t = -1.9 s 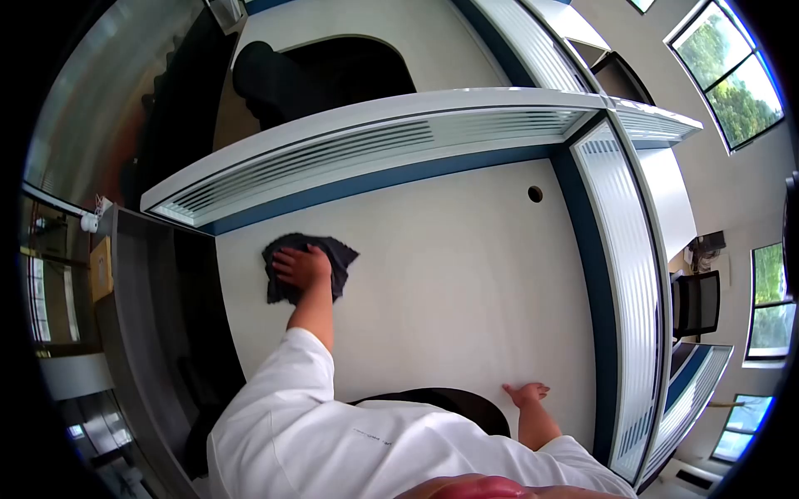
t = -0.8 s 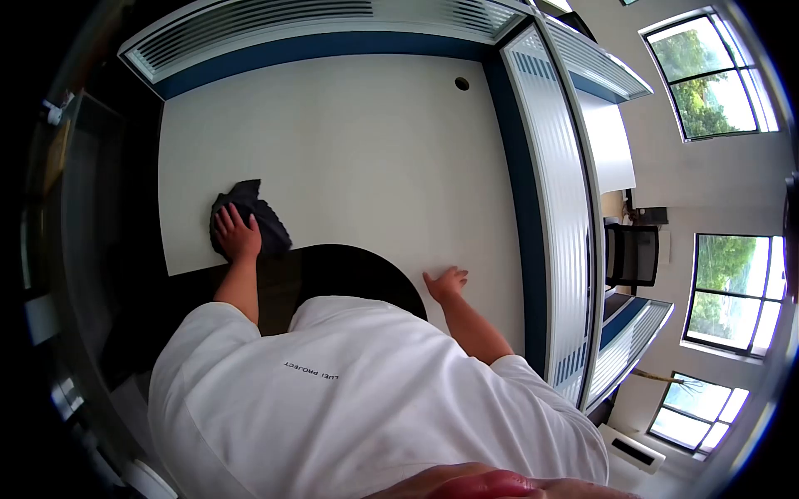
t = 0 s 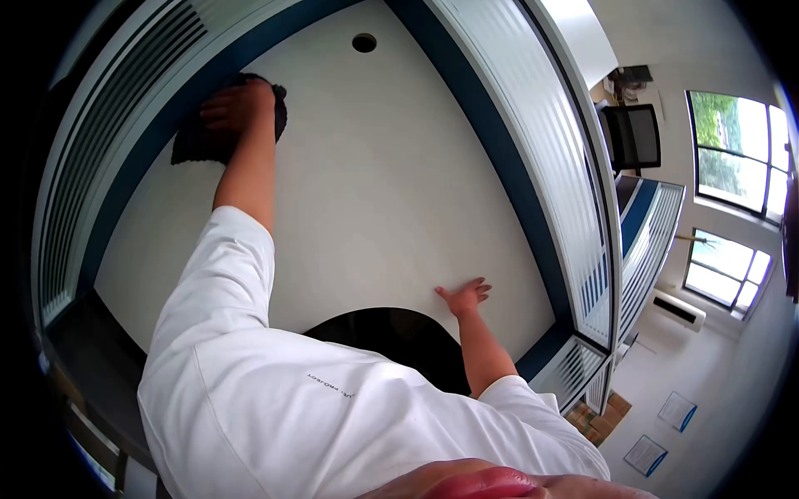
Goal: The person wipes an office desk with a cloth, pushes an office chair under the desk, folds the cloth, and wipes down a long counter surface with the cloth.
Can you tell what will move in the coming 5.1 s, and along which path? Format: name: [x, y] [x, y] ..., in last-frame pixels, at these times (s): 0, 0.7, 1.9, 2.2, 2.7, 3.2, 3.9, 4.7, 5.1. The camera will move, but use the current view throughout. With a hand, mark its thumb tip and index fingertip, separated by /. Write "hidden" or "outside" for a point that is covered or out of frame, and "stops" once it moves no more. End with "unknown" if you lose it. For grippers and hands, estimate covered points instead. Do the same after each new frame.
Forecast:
dark gray cloth: [227, 122] [332, 263] [254, 213] stops
black office chair: hidden hidden [203, 371] [203, 371] [203, 371] [203, 371] [202, 367] [224, 380] [242, 390]
left hand: [247, 81]/[209, 93] [331, 293]/[335, 266] [335, 402]/[330, 393] [317, 445]/[314, 440] outside/[318, 494] [278, 497]/[281, 496] [216, 485]/[213, 482] [272, 490]/[269, 482] [294, 493]/[293, 486]
right hand: [435, 290]/[486, 279] [434, 290]/[484, 281] [436, 390]/[443, 365] [389, 418]/[392, 395] [328, 445]/[328, 428] [311, 442]/[311, 426] [244, 464]/[242, 448] [294, 474]/[286, 468] [317, 473]/[312, 469]

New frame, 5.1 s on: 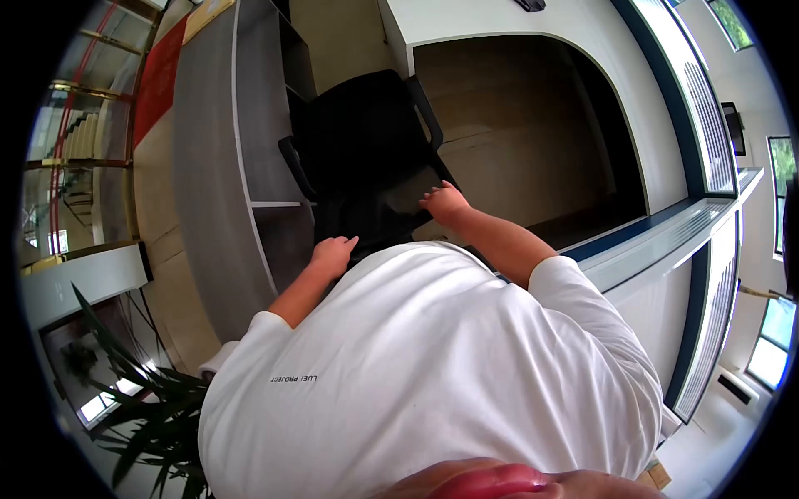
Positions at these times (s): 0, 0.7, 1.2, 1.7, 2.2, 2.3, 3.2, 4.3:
dark gray cloth: [531, 5] [531, 5] [531, 5] [531, 5] [531, 5] [531, 5] [531, 5] outside
black office chair: [366, 152] [391, 183] [420, 183] [469, 168] [484, 122] [491, 119] [538, 62] [492, 56]
left hand: [343, 254]/[356, 238] [328, 278]/[335, 255] [364, 256]/[376, 235] [410, 203]/[428, 188] [437, 143]/[452, 137] [449, 129]/[464, 121] [522, 37]/[526, 30] [474, 104]/[457, 109]
right hand: [432, 210]/[425, 205] [451, 250]/[450, 250] [495, 234]/[485, 231] [530, 235]/[524, 223] [533, 172]/[532, 163] [544, 156]/[543, 146] [583, 42]/[580, 43] [517, 10]/[520, 8]

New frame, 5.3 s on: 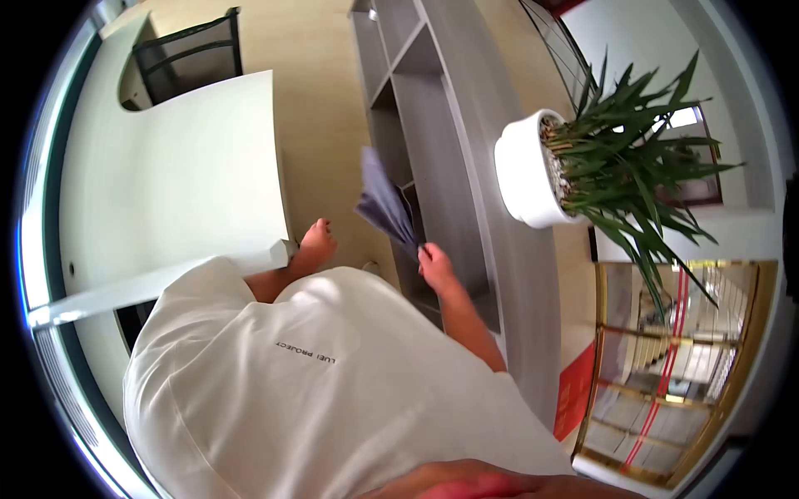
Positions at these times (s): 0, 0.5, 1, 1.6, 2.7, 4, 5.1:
dark gray cloth: [387, 206] [349, 195] [324, 65] outside outside outside outside
left hand: [333, 237]/[328, 222] [377, 234]/[382, 214] [289, 108]/[283, 89] outside outside outside outside
right hand: [416, 251]/[419, 255] [346, 193]/[347, 190] [349, 48]/[345, 52] outside outside outside outside

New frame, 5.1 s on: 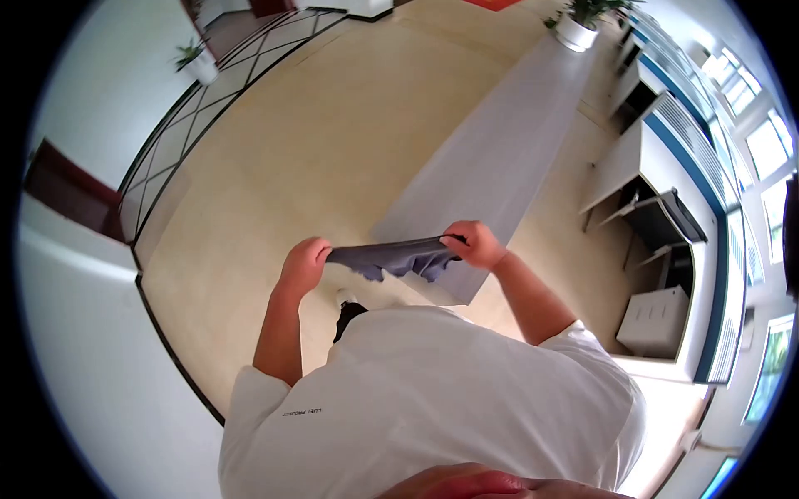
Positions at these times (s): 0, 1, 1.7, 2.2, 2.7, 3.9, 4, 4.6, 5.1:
dark gray cloth: [393, 257] [424, 207] [438, 246] [443, 232] [437, 209] [491, 171] [486, 182] [458, 217] [437, 237]
left hand: [326, 249]/[324, 249] [421, 206]/[430, 194] [422, 248]/[422, 219] [435, 228]/[437, 199] [432, 206]/[433, 178] unknown
right hand: [442, 241]/[444, 240] [431, 212]/[450, 201] [435, 266]/[459, 250] [448, 241]/[476, 226] [444, 219]/[471, 205] [494, 181]/[516, 171] [490, 193]/[513, 181] [455, 231]/[483, 217] [431, 253]/[463, 238]

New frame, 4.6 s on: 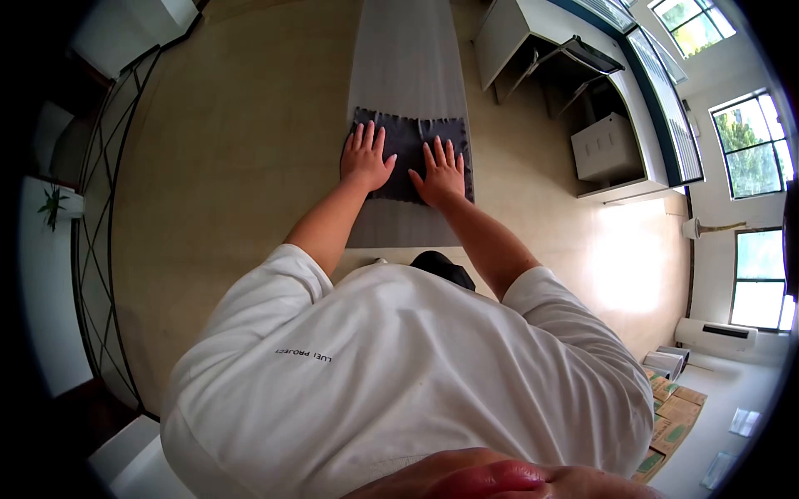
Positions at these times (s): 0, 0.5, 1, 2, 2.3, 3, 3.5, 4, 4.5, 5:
dark gray cloth: [407, 155] [401, 186] [403, 186] [373, 156] [381, 162] [401, 156] [407, 151] [407, 157] [398, 172] [379, 208]
left hand: [392, 155]/[380, 126] [382, 192]/[364, 166] [390, 188]/[359, 170] [359, 150]/[328, 129] [364, 155]/[331, 131] [386, 146]/[363, 121] [392, 139]/[371, 113] [396, 143]/[377, 118] [388, 155]/[368, 129] [369, 192]/[352, 162]
right hand: [413, 169]/[430, 141] [405, 204]/[425, 171] [404, 208]/[424, 181] [376, 157]/[404, 138] [383, 158]/[415, 141] [399, 155]/[430, 150] unknown

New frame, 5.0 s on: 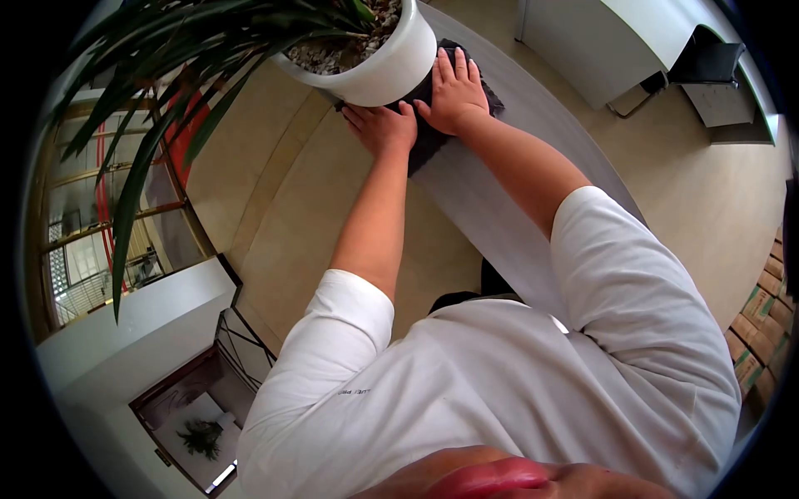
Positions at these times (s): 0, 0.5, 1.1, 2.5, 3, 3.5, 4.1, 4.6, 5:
dark gray cloth: [424, 110] [434, 117] [446, 97] [587, 166] [611, 175] [591, 224] [587, 193] [660, 215] [663, 210]
left hand: [399, 104]/[356, 95] [404, 116]/[357, 103] [439, 121]/[423, 78] [579, 163]/[582, 122] [612, 153]/[617, 116] [573, 230]/[586, 187] [592, 201]/[600, 164] [674, 195]/[676, 164] [684, 184]/[684, 155]

